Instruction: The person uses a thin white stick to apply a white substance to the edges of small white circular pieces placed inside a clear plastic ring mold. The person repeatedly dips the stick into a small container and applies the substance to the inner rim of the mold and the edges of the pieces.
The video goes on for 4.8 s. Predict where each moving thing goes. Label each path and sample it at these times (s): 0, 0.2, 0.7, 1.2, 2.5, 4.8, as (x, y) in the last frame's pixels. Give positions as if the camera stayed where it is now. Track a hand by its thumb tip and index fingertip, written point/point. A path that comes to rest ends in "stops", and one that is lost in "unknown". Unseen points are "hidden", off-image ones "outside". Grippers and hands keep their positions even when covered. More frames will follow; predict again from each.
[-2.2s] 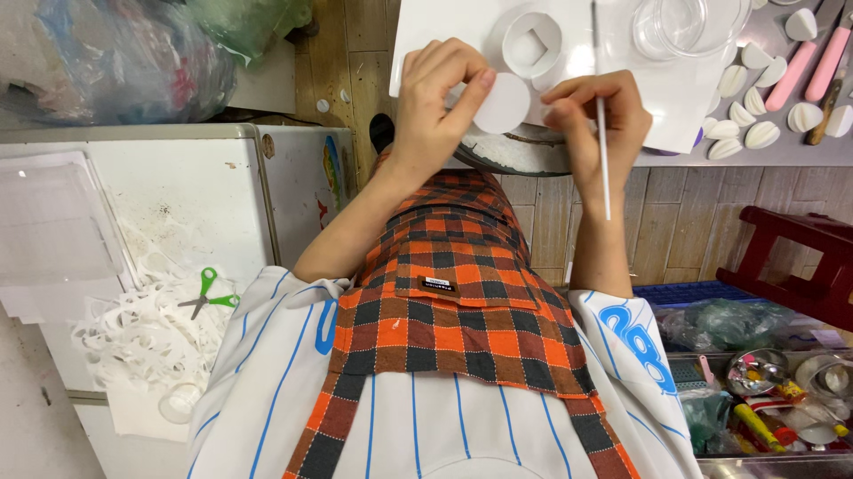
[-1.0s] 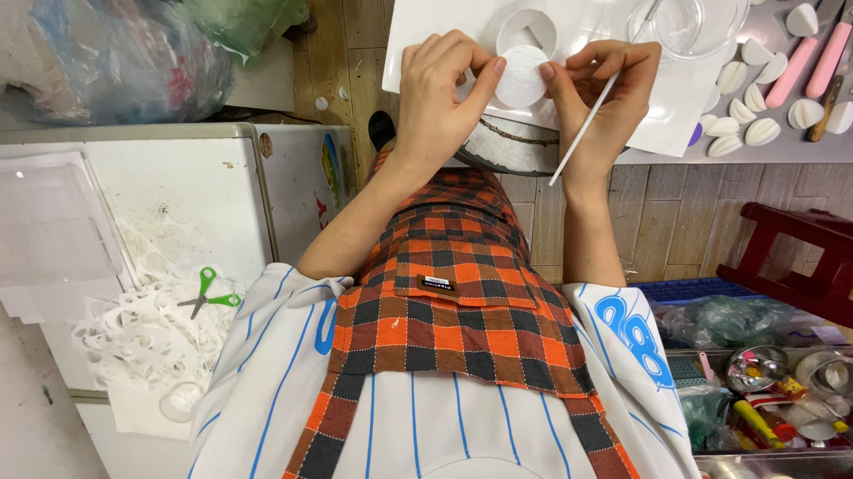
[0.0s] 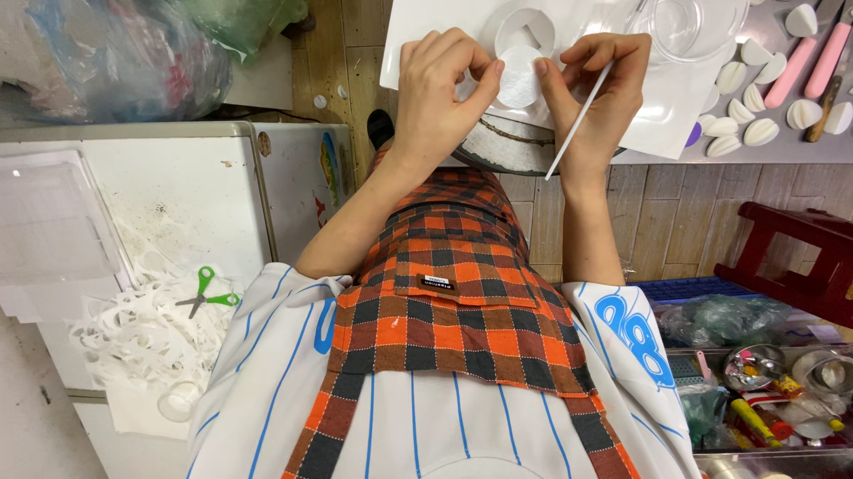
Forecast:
thin white brush stick: (593, 93) (593, 93) (589, 95) (586, 92) (655, 104) (748, 0)
white ring mold with layered pieces: (524, 33) (524, 33) (528, 34) (534, 36) (538, 65) hidden
left hand: (501, 66)/(482, 80) (500, 67)/(481, 82) (526, 73)/(517, 63) (523, 72)/(509, 61) (537, 114)/(520, 88) unknown
right hand: (538, 58)/(590, 66) (537, 58)/(590, 61) (541, 58)/(582, 66) (552, 68)/(576, 84) (629, 86)/(628, 74) outside/(718, 13)

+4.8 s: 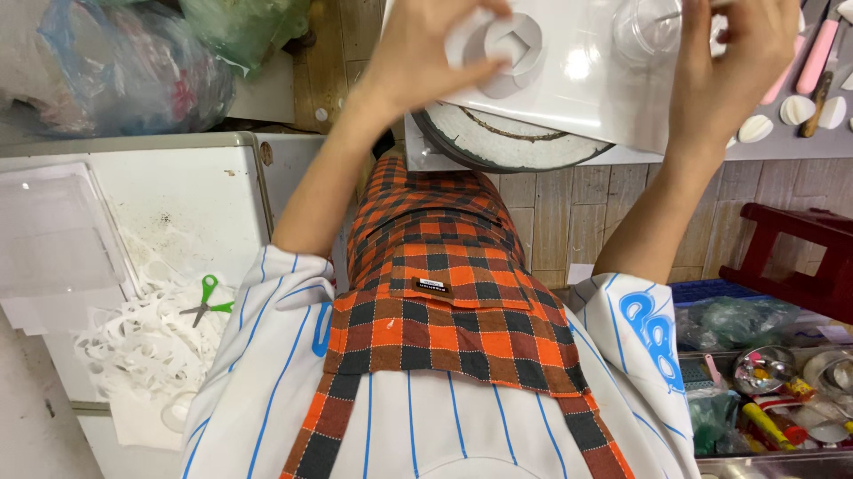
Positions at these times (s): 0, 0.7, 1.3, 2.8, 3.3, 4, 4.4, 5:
thin white brush stick: (726, 7) (603, 86) (642, 76) (654, 114) (655, 109) (589, 112) (576, 107) (570, 99)
right hand: (696, 0)/(699, 19) (546, 69)/(533, 68) (587, 68)/(565, 76) (624, 75)/(619, 69) (626, 71)/(618, 64) (546, 78)/(582, 92) (533, 66)/(573, 82) (526, 56)/(564, 75)

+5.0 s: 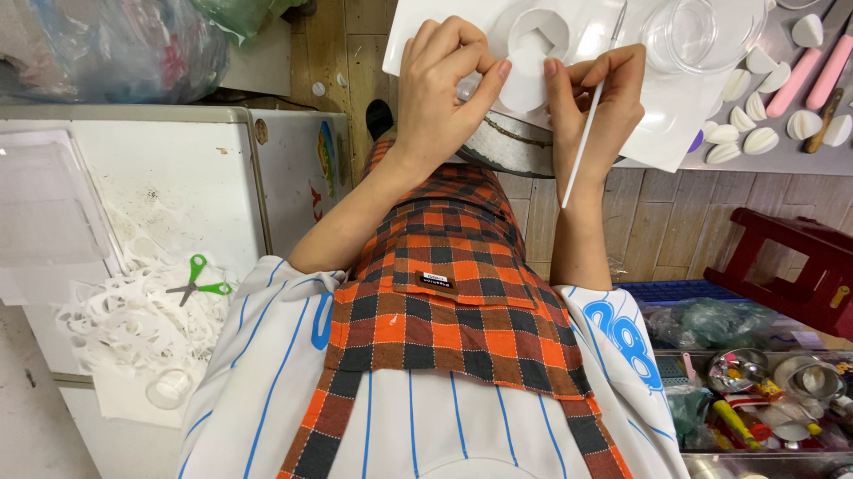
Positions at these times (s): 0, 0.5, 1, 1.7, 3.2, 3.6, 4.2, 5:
thin white brush stick: (594, 104) (593, 103) (594, 101) (587, 106) (633, 124) (647, 111) (668, 145) (686, 120)
thin white round piece: hidden hidden hidden hidden hidden (555, 31) (611, 99) (500, 122)
white ring mold with layered pieces: (536, 40) (536, 40) (536, 40) (546, 42) (536, 64) (536, 64) (551, 61) (564, 61)
glossy white board: (576, 45) (576, 45) (576, 45) (576, 45) (576, 45) (576, 45) (589, 44) (607, 40)
left hand: (506, 66)/(487, 81) (505, 70)/(487, 87) (506, 71)/(485, 84) (530, 72)/(514, 66) unknown
right hand: (552, 55)/(591, 78) (549, 56)/(588, 79) (548, 56)/(588, 76) (556, 74)/(579, 95) (591, 96)/(620, 101) (590, 98)/(639, 67) (621, 103)/(663, 119) outside/(771, 10)

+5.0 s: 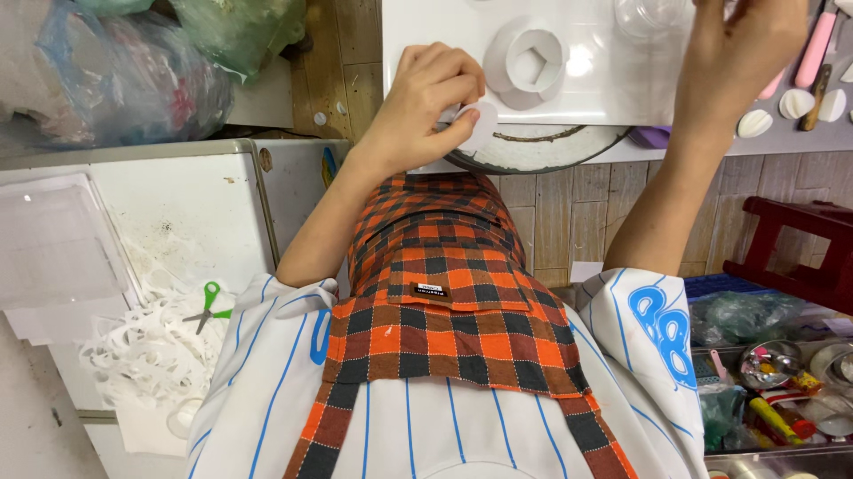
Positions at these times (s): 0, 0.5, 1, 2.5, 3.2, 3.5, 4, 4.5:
thin white brush stick: (654, 106) (662, 89) (666, 85) (606, 128) (601, 112) (598, 109) stops
thin white round piece: (476, 126) (477, 133) (477, 132) (531, 98) stops
left hand: (473, 120)/(460, 112) (475, 121)/(466, 122) (475, 122)/(465, 120) (510, 87)/(496, 93) (511, 76)/(493, 84) (508, 77)/(493, 85) (508, 80)/(491, 88) (526, 89)/(520, 80)
right hand: outside (589, 79)/(602, 79) (594, 73)/(600, 78) (559, 89)/(603, 96) (558, 72)/(597, 82) (555, 73)/(596, 84) (551, 77)/(594, 85) (551, 73)/(595, 76)

